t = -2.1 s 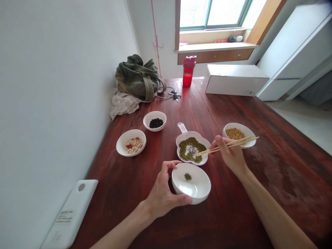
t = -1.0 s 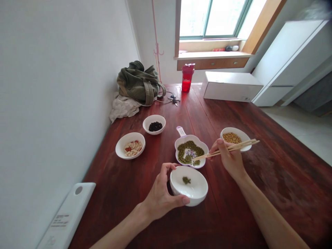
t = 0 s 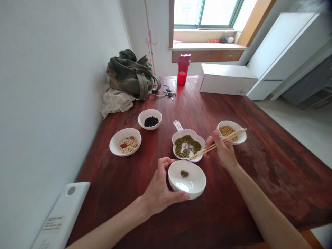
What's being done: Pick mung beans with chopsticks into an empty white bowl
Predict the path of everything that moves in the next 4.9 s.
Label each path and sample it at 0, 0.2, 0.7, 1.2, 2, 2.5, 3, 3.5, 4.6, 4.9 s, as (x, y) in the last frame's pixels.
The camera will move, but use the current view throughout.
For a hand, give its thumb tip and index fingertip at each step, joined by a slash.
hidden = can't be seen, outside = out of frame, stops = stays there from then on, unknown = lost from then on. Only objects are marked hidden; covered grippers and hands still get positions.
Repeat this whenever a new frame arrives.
pair of wooden chopsticks: (218, 144) (224, 142) (223, 145) (220, 146) (221, 146) (223, 148) (226, 145) (226, 146) (215, 145) (214, 145)
right hand: (215, 131)/(209, 149) (221, 130)/(213, 147) (218, 133)/(210, 150) (214, 134)/(207, 151) (218, 134)/(209, 151) (213, 138)/(206, 150) (227, 132)/(215, 150) (212, 139)/(208, 152) (209, 135)/(205, 149) (209, 134)/(206, 148)

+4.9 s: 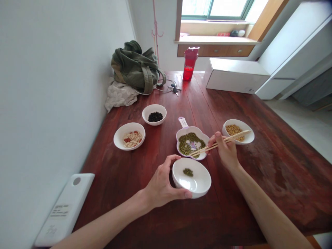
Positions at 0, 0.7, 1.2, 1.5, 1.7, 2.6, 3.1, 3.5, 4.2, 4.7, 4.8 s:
pair of wooden chopsticks: (220, 143) (229, 142) (224, 144) (227, 143) (226, 144) (227, 144) (227, 145) (226, 146) (232, 143) (231, 143) (229, 144)
right hand: (216, 133)/(211, 147) (222, 133)/(213, 144) (214, 137)/(211, 149) (219, 136)/(212, 147) (216, 138)/(210, 149) (217, 136)/(211, 147) (217, 138)/(211, 150) (214, 139)/(209, 151) (226, 135)/(217, 147) (222, 136)/(214, 146) (218, 136)/(212, 147)

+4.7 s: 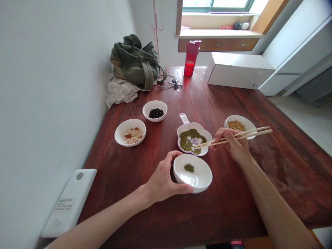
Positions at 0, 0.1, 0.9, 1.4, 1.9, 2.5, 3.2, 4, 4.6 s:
pair of wooden chopsticks: (232, 139) (230, 140) (228, 141) (227, 141) (227, 142) (227, 142) (228, 142) (236, 142) (216, 158)
right hand: (224, 132)/(216, 142) (219, 132)/(213, 143) (214, 136)/(209, 146) (212, 134)/(209, 145) (213, 134)/(210, 146) (214, 134)/(210, 146) (214, 134)/(210, 146) (232, 134)/(222, 148) (215, 150)/(212, 164)

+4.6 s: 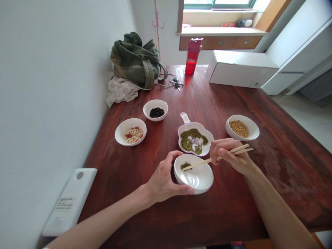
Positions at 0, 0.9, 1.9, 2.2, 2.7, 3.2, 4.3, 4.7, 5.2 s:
pair of wooden chopsticks: (218, 158) (237, 144) (212, 126) (215, 126) (217, 123) (215, 124) stops
right hand: (216, 151)/(214, 165) (232, 132)/(221, 148) (200, 119)/(205, 131) (201, 122)/(205, 134) (201, 119)/(207, 131) (200, 118)/(205, 130) (200, 118)/(204, 131) stops

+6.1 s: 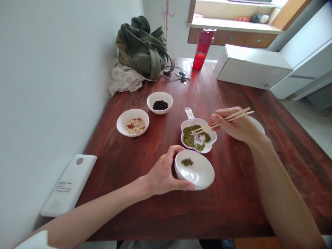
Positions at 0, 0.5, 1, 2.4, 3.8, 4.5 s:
pair of wooden chopsticks: (223, 121) (221, 122) (221, 121) (237, 126) (225, 142) (227, 142)
right hand: (208, 116)/(211, 129) (208, 115)/(209, 129) (207, 115)/(209, 129) (228, 118)/(218, 131) (231, 128)/(218, 142) (235, 128)/(218, 141)

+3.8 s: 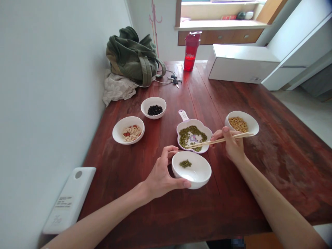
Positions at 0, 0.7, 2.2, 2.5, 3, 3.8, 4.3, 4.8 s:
pair of wooden chopsticks: (220, 141) (222, 141) (218, 141) (220, 140) (216, 141) (217, 141) (258, 143) hidden
right hand: (223, 127)/(213, 142) (227, 127)/(214, 140) (224, 129)/(211, 141) (233, 125)/(217, 141) (224, 129)/(211, 142) (226, 128)/(213, 142) (293, 170)/(264, 175) unknown

